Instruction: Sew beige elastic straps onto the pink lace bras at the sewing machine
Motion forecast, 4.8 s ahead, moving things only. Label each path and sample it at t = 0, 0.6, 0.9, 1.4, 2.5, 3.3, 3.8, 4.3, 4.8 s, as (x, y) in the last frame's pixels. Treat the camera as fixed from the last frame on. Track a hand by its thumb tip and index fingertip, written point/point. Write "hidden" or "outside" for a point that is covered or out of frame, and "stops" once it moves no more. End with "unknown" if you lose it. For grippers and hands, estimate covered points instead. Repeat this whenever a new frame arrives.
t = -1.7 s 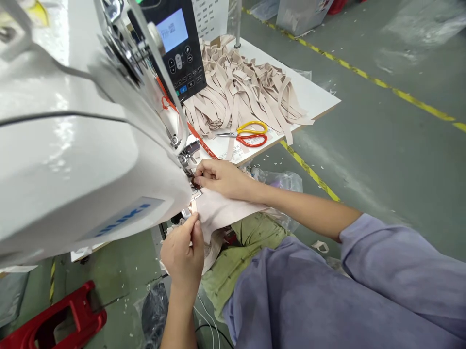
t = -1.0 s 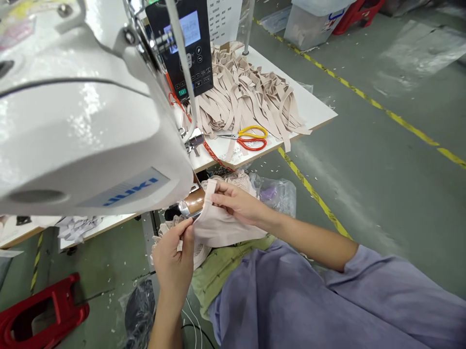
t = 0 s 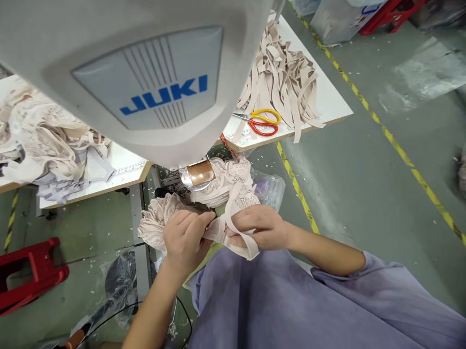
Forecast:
red and yellow scissors: (259, 121) (259, 121) (259, 121) (259, 121) (259, 121) (256, 124) (273, 208) (244, 218) (246, 218)
pink lace bra piece with strap: (234, 218) (238, 222) (239, 223) (238, 223) (230, 224) (229, 215) (227, 216) (223, 225) (222, 226)
left hand: (209, 222)/(213, 221) (213, 243)/(216, 244) (212, 243)/(214, 245) (210, 242)/(212, 237) (211, 234)/(215, 228) (194, 217)/(196, 216) (196, 216)/(198, 211) (202, 217)/(205, 219) (203, 217)/(204, 223)
right hand: (235, 241)/(228, 242) (238, 250)/(236, 253) (237, 251)/(235, 256) (235, 251)/(234, 255) (229, 236)/(223, 232) (258, 126)/(253, 120) (272, 212)/(255, 196) (252, 222)/(234, 212) (247, 220)/(234, 214)

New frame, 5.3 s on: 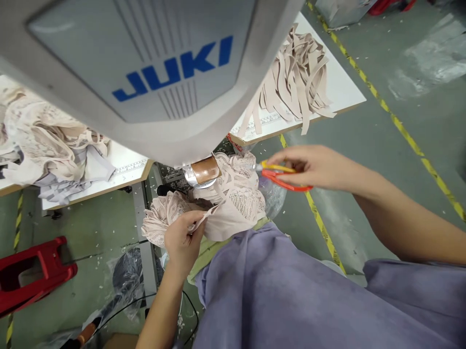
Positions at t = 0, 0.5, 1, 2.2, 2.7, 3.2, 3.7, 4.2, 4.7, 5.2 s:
red and yellow scissors: (280, 174) (266, 106) stops
pink lace bra piece with strap: (234, 211) (233, 209) (237, 212) (242, 161) stops
pink lace bra piece: hidden hidden hidden (256, 219) (256, 230) (248, 241) (241, 226) (247, 209) (231, 209) (228, 206)
beige elastic strap: hidden hidden hidden (301, 22) (246, 172) (241, 178) (260, 170) (226, 177) (215, 169) (223, 172)
left hand: (202, 220)/(202, 217) (203, 225)/(205, 225) (210, 230)/(214, 230) (236, 190)/(235, 189) (238, 205)/(229, 191) (235, 210)/(226, 229) (221, 201)/(217, 218) (219, 208)/(218, 194) (204, 186)/(208, 174) (202, 178)/(208, 170)
right hand: (274, 177)/(266, 168) (256, 169)/(255, 168) (253, 187)/(254, 191) outside/(295, 7) (245, 162)/(245, 160) (240, 159)/(236, 158) (254, 163)/(248, 173) (225, 165)/(216, 177) (203, 135)/(203, 134) unknown

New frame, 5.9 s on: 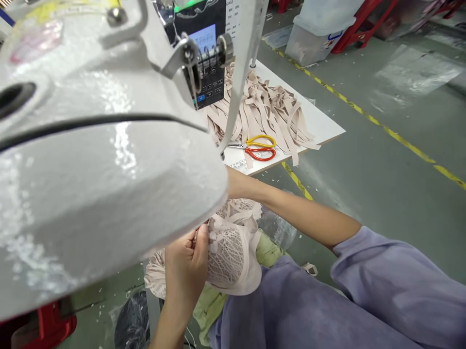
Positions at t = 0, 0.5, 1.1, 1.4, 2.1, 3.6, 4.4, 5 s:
pink lace bra piece: (232, 255) (234, 253) (232, 240) (234, 238) (240, 235) (230, 234) (230, 237) (255, 303)
beige elastic strap: (226, 223) (233, 219) hidden hidden hidden hidden hidden (219, 269)
left hand: (204, 228)/(208, 218) (203, 231)/(207, 221) (196, 242)/(200, 233) (197, 239)/(203, 231) (229, 236)/(210, 214) (198, 229)/(188, 212) (204, 232)/(202, 229) (199, 263)/(209, 274)
right hand: (200, 191)/(207, 191) (200, 191)/(203, 190) (196, 191)/(197, 189) (198, 190)/(198, 189) (200, 190)/(199, 190) (217, 200)/(218, 192) (234, 225)/(226, 209) (250, 295)/(254, 301)

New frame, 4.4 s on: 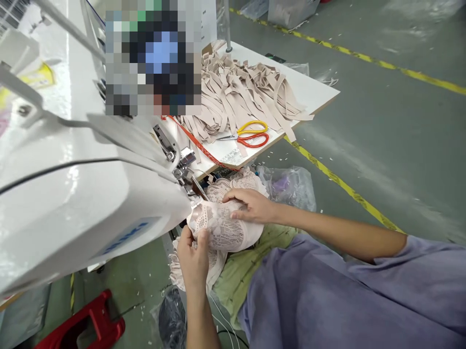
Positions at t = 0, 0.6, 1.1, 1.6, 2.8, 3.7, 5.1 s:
pink lace bra piece: (229, 228) (258, 284) (229, 281) (216, 272) (207, 254) (205, 255) (212, 245)
beige elastic strap: hidden (223, 259) (114, 327) (202, 265) (209, 245) (220, 245) (225, 242)
left hand: (203, 227)/(203, 225) (200, 256)/(212, 264) (56, 338)/(56, 344) (180, 278)/(190, 277) (211, 257)/(218, 248) (215, 251)/(217, 248) (221, 245)/(222, 241)
right hand: (229, 216)/(223, 202) (257, 277)/(263, 282) (258, 239)/(259, 237) (220, 261)/(221, 256) (225, 255)/(225, 254) (232, 250)/(225, 253) (232, 240)/(229, 242)

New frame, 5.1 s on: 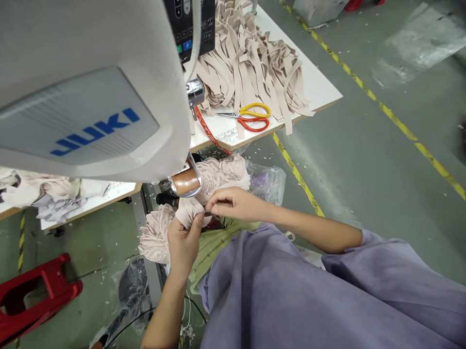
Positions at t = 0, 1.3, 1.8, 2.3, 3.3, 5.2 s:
pink lace bra piece: (191, 212) (198, 206) (204, 225) (167, 199) (167, 200) (203, 185)
beige elastic strap: (205, 211) (221, 201) (209, 189) (190, 181) (187, 177) hidden
left hand: (201, 213)/(202, 211) (210, 206)/(206, 205) (152, 263)/(162, 210) (189, 213)/(187, 191) (193, 207)/(185, 184) (191, 195)/(177, 173)
right hand: (213, 210)/(209, 212) (214, 208)/(214, 208) (202, 205)/(198, 207) unknown

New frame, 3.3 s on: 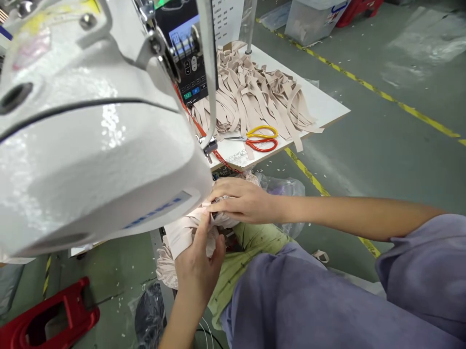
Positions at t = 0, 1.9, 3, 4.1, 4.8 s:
pink lace bra piece: (189, 231) (221, 214) (255, 232) (215, 229) (224, 234)
beige elastic strap: (206, 207) hidden hidden (216, 233) (209, 234)
left hand: (213, 236)/(204, 213) (210, 224)/(196, 203) (254, 269)/(246, 243) (219, 238)/(224, 243) (220, 229)/(221, 242)
right hand: (218, 206)/(207, 210) (193, 181)/(186, 174) (245, 222)/(256, 227) (221, 236)/(218, 231) (228, 225)/(223, 224)

